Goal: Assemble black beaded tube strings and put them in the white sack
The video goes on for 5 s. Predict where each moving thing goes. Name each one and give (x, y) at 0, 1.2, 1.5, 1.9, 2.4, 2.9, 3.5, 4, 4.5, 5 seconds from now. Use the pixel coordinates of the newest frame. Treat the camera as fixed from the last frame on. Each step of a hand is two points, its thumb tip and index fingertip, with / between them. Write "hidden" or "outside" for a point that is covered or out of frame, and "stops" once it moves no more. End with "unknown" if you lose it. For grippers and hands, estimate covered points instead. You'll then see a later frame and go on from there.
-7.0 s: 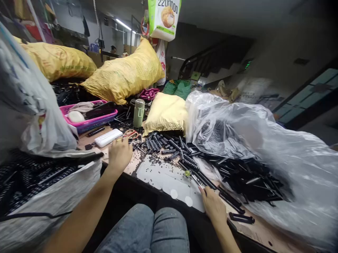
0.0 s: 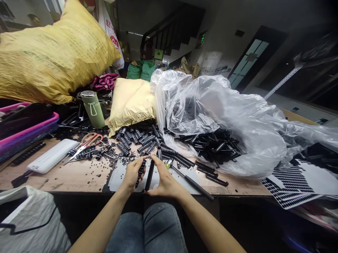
small hammer with yellow-green head: (189, 180) (183, 176) (176, 177) (146, 184) (182, 170) (192, 183) stops
black beaded strip: (140, 174) (153, 176) (153, 174) (116, 179) outside hidden hidden hidden hidden hidden
smooth black plastic tube: (150, 175) (155, 175) (155, 173) (118, 178) outside hidden hidden hidden hidden hidden
black beaded strip: hidden hidden hidden hidden hidden (125, 145) (139, 160) (140, 169) (140, 178) (144, 182)
smooth black plastic tube: (160, 155) (160, 155) (160, 155) (160, 155) (160, 155) (159, 156) (153, 157) (153, 171) (157, 176) (149, 181)
left hand: (144, 159)/(147, 158) (146, 180)/(155, 174) (145, 178)/(153, 171) (158, 188)/(158, 173) (33, 194)/(37, 172) (125, 147)/(122, 144) (147, 161)/(145, 164) (152, 166)/(150, 166) (146, 162)/(149, 161) (147, 164)/(150, 168)
right hand: (149, 192)/(152, 157) (177, 178)/(180, 173) (177, 184)/(176, 189) (152, 190)/(152, 194) (184, 174)/(185, 181) (163, 168)/(160, 167) (149, 173)/(149, 160) (152, 171)/(151, 173) (150, 198)/(155, 157) (139, 208)/(150, 162)

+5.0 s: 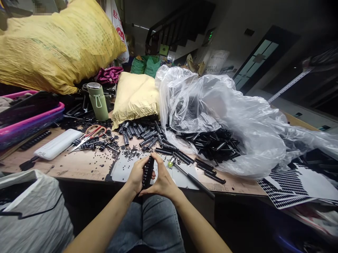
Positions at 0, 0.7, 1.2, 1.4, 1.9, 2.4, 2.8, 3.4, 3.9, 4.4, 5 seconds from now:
small hammer with yellow-green head: (190, 178) (190, 178) (172, 179) (180, 165) (159, 170) (178, 171) (190, 176) stops
black beaded strip: (146, 174) (156, 169) (156, 168) (146, 171) (141, 171) hidden hidden hidden hidden hidden hidden
smooth black plastic tube: (151, 173) (159, 168) (158, 167) (148, 170) (141, 171) hidden hidden hidden hidden hidden hidden
black beaded strip: hidden hidden hidden hidden hidden hidden (125, 131) (154, 150) (148, 163) (143, 165) (148, 172)
smooth black plastic tube: hidden hidden hidden hidden hidden hidden (179, 154) (163, 148) (160, 163) (160, 175) (154, 174)
left hand: (149, 156)/(152, 161) (151, 174)/(159, 167) (150, 173)/(157, 166) (163, 179)/(159, 163) (152, 169)/(157, 163) (113, 140)/(108, 139) (129, 135)/(127, 132) (162, 151)/(158, 152) (154, 151)/(156, 149) (143, 163)/(142, 159) (152, 157)/(156, 155)
right hand: (141, 196)/(153, 154) (162, 179)/(167, 163) (175, 183)/(176, 191) (182, 173)/(181, 183) (165, 176)/(165, 186) (180, 171)/(184, 174) (179, 148)/(177, 149) (168, 143)/(163, 143) (154, 179)/(164, 146) (155, 194)/(165, 160) (149, 196)/(158, 157)

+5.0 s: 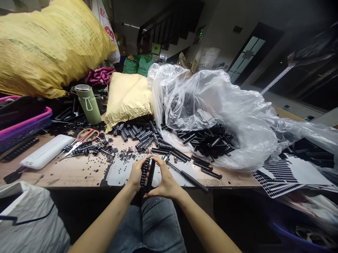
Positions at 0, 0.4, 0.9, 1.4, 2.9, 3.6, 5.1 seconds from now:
small hammer with yellow-green head: (185, 174) (185, 174) (180, 172) (168, 169) (179, 168) (186, 172) (186, 172)
black beaded strip: (145, 174) (146, 177) (152, 170) (139, 172) hidden hidden hidden
smooth black plastic tube: (151, 176) (149, 174) (154, 170) (138, 173) hidden hidden hidden
black beaded strip: hidden hidden hidden hidden (149, 144) (123, 161) (107, 164)
left hand: (148, 158)/(152, 156) (150, 158)/(154, 163) (145, 173)/(154, 168) (159, 182)/(157, 166) (152, 148)/(149, 144) (126, 160)/(127, 155) (110, 164)/(112, 156)
right hand: (146, 199)/(153, 158) (146, 191)/(152, 158) (182, 172)/(185, 175) (173, 180)/(170, 188) (179, 165)/(179, 162) (135, 152)/(135, 150) (111, 155)/(112, 157)

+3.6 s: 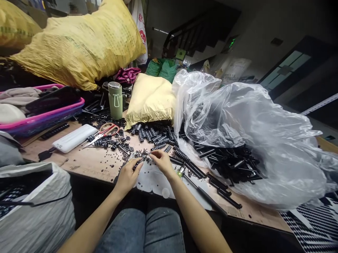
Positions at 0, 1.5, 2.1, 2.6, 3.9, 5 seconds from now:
black beaded strip: (138, 163) (124, 163) (119, 160) (134, 162) (121, 159) (156, 167)
left hand: (142, 163)/(143, 158) (127, 163)/(128, 155) (122, 160)/(124, 156) (137, 162)/(139, 155) (125, 158)/(126, 152) (159, 168)/(161, 158)
right hand: (151, 156)/(150, 154) (130, 155)/(129, 157) (131, 151)/(127, 150) (140, 158)/(140, 156) (132, 151)/(131, 148) (167, 171)/(160, 161)

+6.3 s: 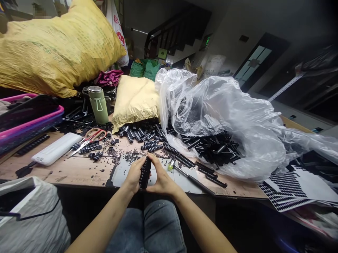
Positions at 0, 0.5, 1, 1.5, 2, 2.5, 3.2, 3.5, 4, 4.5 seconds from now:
small hammer with yellow-green head: (191, 179) (191, 179) (191, 179) (191, 179) (191, 179) (186, 175) (158, 171) (154, 170) (174, 172) (182, 178)
black beaded strip: (143, 174) (145, 176) (145, 164) (143, 170) (143, 171) (148, 167) (136, 173) (132, 172) hidden hidden
smooth black plastic tube: (147, 173) (148, 175) (155, 172) (145, 167) (146, 169) (150, 167) (135, 174) (132, 173) hidden hidden
left hand: (148, 158)/(149, 159) (150, 159)/(152, 162) (148, 164)/(149, 157) (147, 157)/(147, 153) (147, 159)/(150, 156) (142, 171)/(150, 166) (157, 184)/(155, 167) (148, 170)/(153, 163) (109, 145)/(107, 142) (128, 127)/(129, 125)
right hand: (145, 190)/(149, 156) (143, 194)/(152, 157) (148, 187)/(161, 156) (141, 183)/(148, 154) (143, 184)/(148, 155) (185, 174)/(186, 175) (159, 178)/(158, 185) (157, 175)/(157, 185) (175, 174)/(179, 178) (187, 140)/(186, 139)

